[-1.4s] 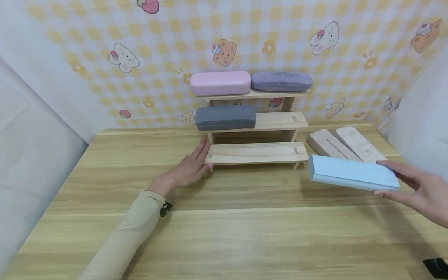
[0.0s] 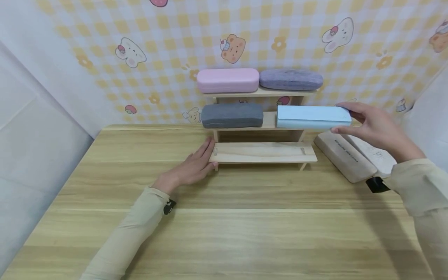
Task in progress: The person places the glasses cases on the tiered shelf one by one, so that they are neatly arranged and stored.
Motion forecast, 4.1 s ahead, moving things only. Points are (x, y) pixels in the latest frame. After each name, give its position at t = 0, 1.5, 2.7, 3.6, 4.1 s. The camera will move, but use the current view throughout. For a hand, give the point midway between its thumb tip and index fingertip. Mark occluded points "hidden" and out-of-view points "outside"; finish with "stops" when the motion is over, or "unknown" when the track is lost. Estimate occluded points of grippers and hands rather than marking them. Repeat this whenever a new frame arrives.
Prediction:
light blue glasses case: (314, 117) (294, 117) stops
right hand: (335, 117) (312, 113) (353, 139) (355, 157) (351, 160)

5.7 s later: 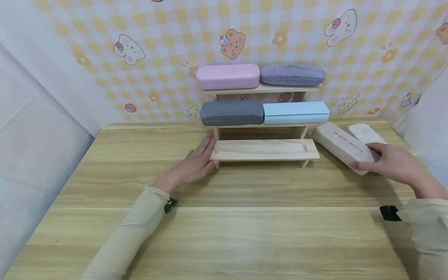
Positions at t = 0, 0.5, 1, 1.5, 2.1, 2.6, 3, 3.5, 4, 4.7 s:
beige glasses case with lettering: (346, 147) (357, 149) (328, 158) (279, 151) (249, 151) (239, 148) stops
right hand: (360, 155) (376, 156) (346, 161) (295, 154) (264, 151) (253, 146) (252, 146) (252, 146) stops

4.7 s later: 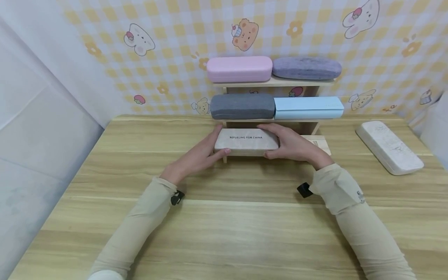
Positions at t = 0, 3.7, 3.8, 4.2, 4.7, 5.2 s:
white glasses case with drawings: (389, 147) hidden hidden (368, 144) (367, 148) (356, 150)

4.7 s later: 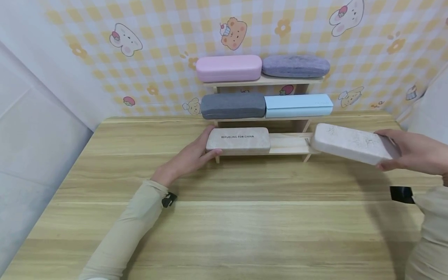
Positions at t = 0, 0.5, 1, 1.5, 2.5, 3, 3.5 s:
white glasses case with drawings: (356, 145) (345, 146) (332, 145) (315, 144) (304, 140) stops
right hand: (375, 149) (364, 149) (349, 146) (333, 146) (321, 140) stops

